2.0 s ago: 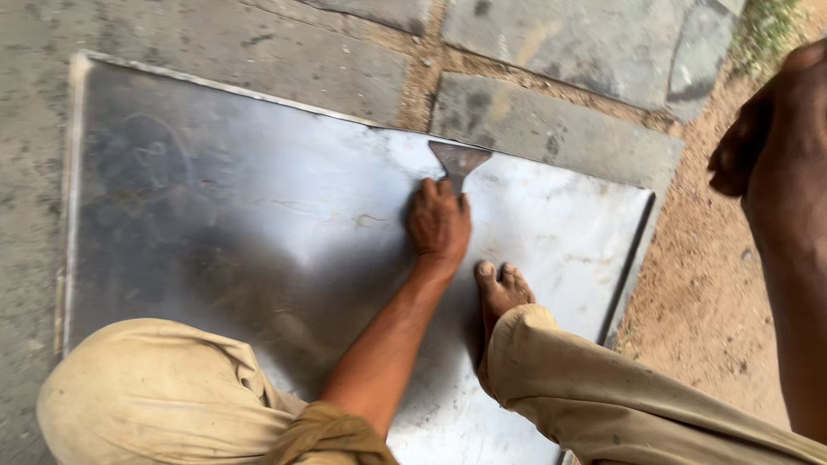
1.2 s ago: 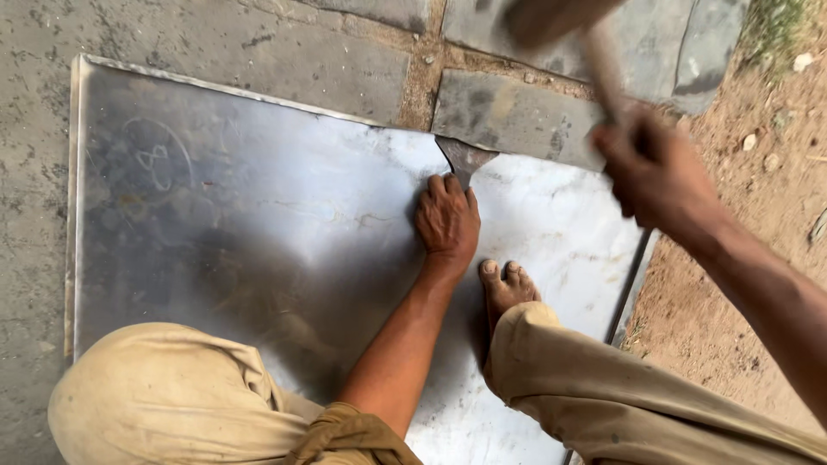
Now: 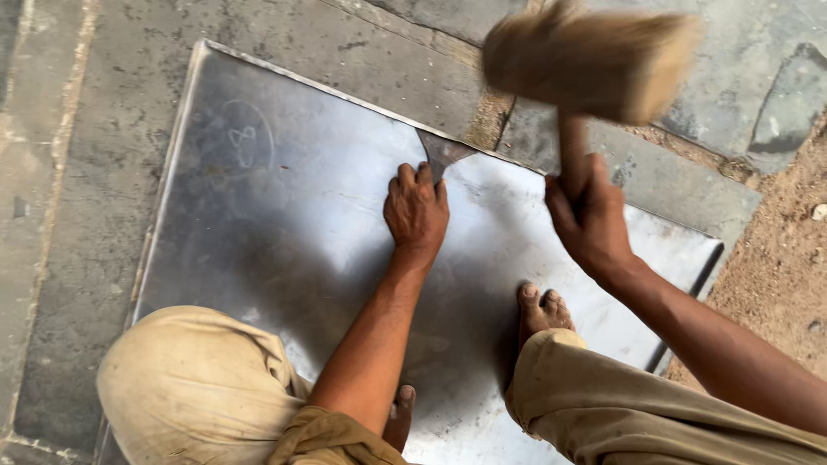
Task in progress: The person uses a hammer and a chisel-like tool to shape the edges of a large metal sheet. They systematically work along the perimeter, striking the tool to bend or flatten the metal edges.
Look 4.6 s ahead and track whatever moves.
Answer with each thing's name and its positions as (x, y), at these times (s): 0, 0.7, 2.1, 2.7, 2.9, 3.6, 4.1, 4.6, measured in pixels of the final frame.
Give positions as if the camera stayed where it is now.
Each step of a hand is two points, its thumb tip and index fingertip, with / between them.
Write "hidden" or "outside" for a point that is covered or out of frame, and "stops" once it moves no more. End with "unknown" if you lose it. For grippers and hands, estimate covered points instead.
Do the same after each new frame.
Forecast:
wooden mallet: (579, 93) (419, 75) (627, 161) (653, 126) (544, 120) (460, 76) (425, 81) outside
wide flat metal chisel: (441, 154) (391, 128) (559, 197) (497, 174) (475, 168) (398, 134) (392, 127) (536, 185)
left hand: (444, 186)/(424, 168) (387, 158)/(373, 143) (566, 221)/(542, 221) (500, 204)/(481, 199) (481, 194)/(463, 190) (405, 165)/(387, 156) (396, 154)/(380, 144) (542, 216)/(525, 208)
right hand: (546, 186)/(572, 182) (467, 150)/(483, 136) (648, 240)/(666, 246) (602, 225)/(620, 233) (556, 217)/(580, 219) (493, 171)/(520, 167) (481, 159)/(504, 154) outside

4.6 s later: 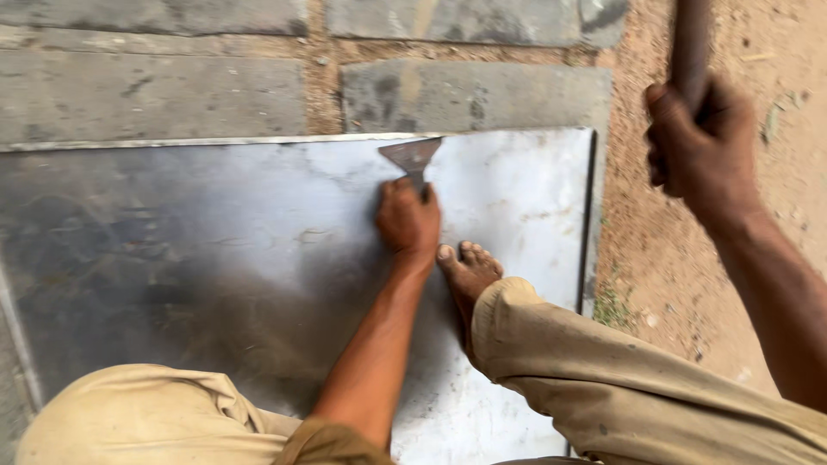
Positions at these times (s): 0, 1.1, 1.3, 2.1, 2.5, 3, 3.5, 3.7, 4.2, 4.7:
wooden mallet: (691, 32) (590, 5) (499, 96) (418, 103) (392, 86) (322, 90) (436, 80) (392, 93) (387, 69) (489, 85)
wide flat metal chisel: (412, 159) (469, 154) (451, 146) (372, 157) (328, 157) (317, 156) (357, 153) (361, 153) (352, 154) (401, 151)
left hand: (431, 185)/(412, 184) (487, 174)/(459, 176) (455, 171)/(437, 171) (388, 177)/(367, 177) (345, 180)/(322, 179) (334, 177)/(313, 179) (374, 175)/(352, 172) (373, 179)/(354, 177) (369, 181)/(349, 176) (416, 174)/(394, 172)
right hand: (651, 91)/(660, 107) (595, 162)/(604, 159) (536, 186)/(547, 175) (466, 184)/(489, 180) (436, 165)/(460, 159) (397, 160)/(421, 149) (457, 160)/(478, 151) (447, 171)/(470, 164) (437, 155)/(461, 143) (496, 167)/(518, 169)

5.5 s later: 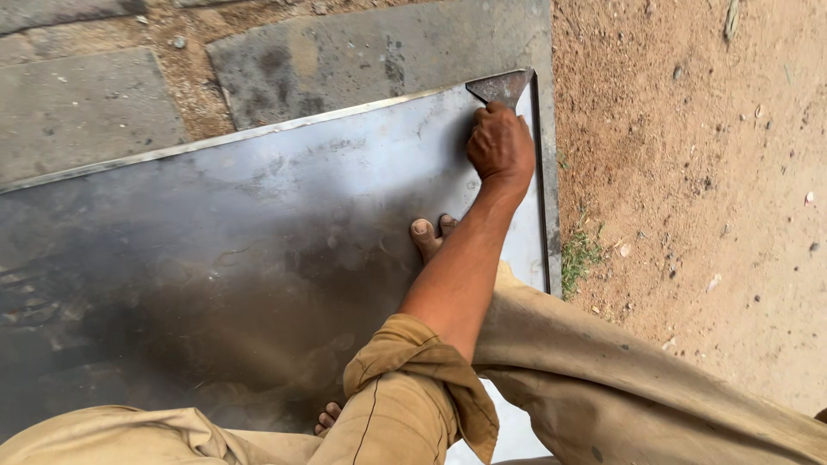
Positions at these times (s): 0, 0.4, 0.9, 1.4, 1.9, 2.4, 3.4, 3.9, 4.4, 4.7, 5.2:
wooden mallet: (522, 39) (574, 31) (575, 37) (576, 27) (584, 27) (498, 75) (295, 104) (586, 39) (645, 22) (674, 45) (566, 53)
wide flat metal chisel: (500, 92) (501, 93) (502, 94) (484, 102) (447, 114) (419, 123) (294, 154) (481, 117) (510, 91) (510, 92) (501, 96)
left hand: (521, 115)/(496, 114) (522, 114)/(498, 114) (523, 114)/(500, 115) (505, 122)/(477, 125) (469, 135)/(441, 142) (440, 146)/(411, 151) (316, 172)/(286, 175) (502, 142)/(482, 141) (528, 108)/(502, 111) (528, 111)/(503, 114) (521, 113)/(489, 119)
right hand: outside/(717, 5) (628, 98)/(634, 117) (623, 117)/(631, 134) (631, 105)/(646, 124) (602, 144)/(591, 150) (513, 155)/(523, 168) (402, 165)/(415, 154) (577, 159)/(581, 166) (618, 126)/(614, 132) (616, 130)/(618, 143) (585, 158)/(581, 158)

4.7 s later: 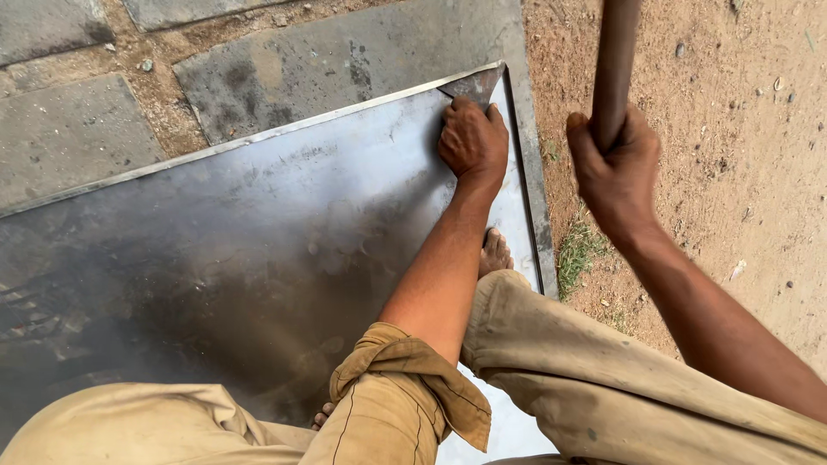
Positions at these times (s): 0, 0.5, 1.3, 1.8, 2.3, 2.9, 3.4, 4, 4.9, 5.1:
wooden mallet: (618, 32) (518, 47) (522, 45) (654, 108) (822, 91) (580, 71) (732, 43) (612, 89) (684, 40) (717, 42)
wide flat metal chisel: (473, 89) (464, 93) (426, 109) (495, 111) (498, 102) (498, 98) (496, 101) (461, 140) (471, 91) (471, 90)
left hand: (493, 107)/(468, 112) (486, 110)/(455, 118) (444, 132)/(416, 132) (458, 137)/(472, 115) (463, 127)/(470, 108) (464, 126)/(472, 107) (465, 124)/(471, 106) (477, 168)/(450, 156) (496, 103)/(467, 111) (496, 105)/(465, 113)
right hand: (568, 123)/(574, 136) (547, 152)/(543, 153) (524, 156)/(531, 157) (593, 202)/(598, 213) (655, 155)/(639, 177) (556, 184)/(557, 192) (600, 145)/(600, 156) (565, 180)/(571, 192) (623, 149)/(619, 159) (613, 136)/(609, 148)

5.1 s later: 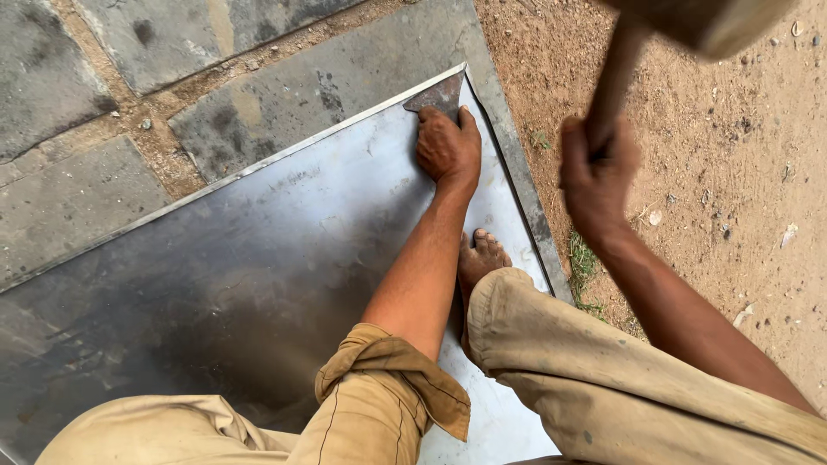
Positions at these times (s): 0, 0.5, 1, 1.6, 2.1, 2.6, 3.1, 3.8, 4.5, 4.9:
wooden mallet: (646, 19) (486, 43) (755, 114) (780, 149) (540, 125) (580, 81) (508, 83) (580, 264) (736, 252) (602, 188)
wide flat metal chisel: (438, 99) (439, 98) (466, 160) (479, 148) (471, 127) (466, 116) (466, 113) (453, 112) stops
left hand: (464, 109)/(437, 121) (464, 108)/(437, 119) (456, 183)/(446, 169) (465, 170)/(457, 154) (459, 148)/(449, 132) (456, 141)/(443, 125) (455, 127)/(439, 108) stops
right hand: (565, 124)/(567, 136) (513, 132)/(520, 135) (671, 210)/(662, 241) (641, 223)/(615, 255) (542, 212)/(550, 226) (546, 180)/(549, 189) (517, 181)/(530, 186) (561, 337)/(560, 351) (621, 303)/(610, 310) (557, 277)/(555, 289)

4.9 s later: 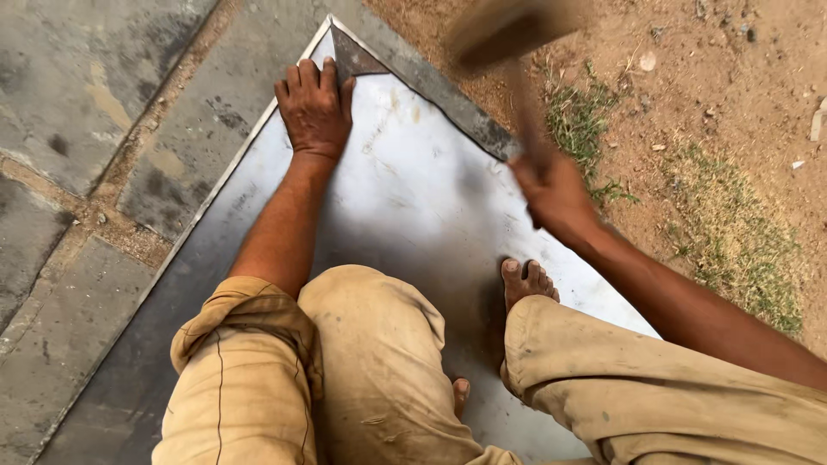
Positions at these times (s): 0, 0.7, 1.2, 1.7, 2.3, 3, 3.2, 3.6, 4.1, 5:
wooden mallet: (510, 49) (687, 148) (570, 176) (581, 118) (483, 103) (455, 55) (470, 27) (406, 11) outside (559, 156)
wide flat metal chisel: (350, 59) (509, 189) (498, 183) (475, 162) (424, 119) (396, 96) (380, 81) (368, 72) (363, 70) (491, 181)
left hand: (352, 78)/(327, 57) (506, 216)/(494, 205) (501, 209)/(487, 195) (475, 181)/(461, 165) (422, 140)/(406, 128) (396, 118)/(379, 103) (381, 105)/(364, 94) (367, 97)/(350, 88) (363, 96)/(347, 87) (488, 205)/(474, 195)
right hand: (512, 163)/(522, 177) (659, 241)/(655, 269) (591, 263)/(599, 274) (573, 235)/(590, 240) (524, 185)/(542, 190) (489, 153)/(510, 152) (488, 130)/(503, 139) (453, 111)/(471, 109) (450, 111)/(468, 106) (557, 244)/(573, 251)

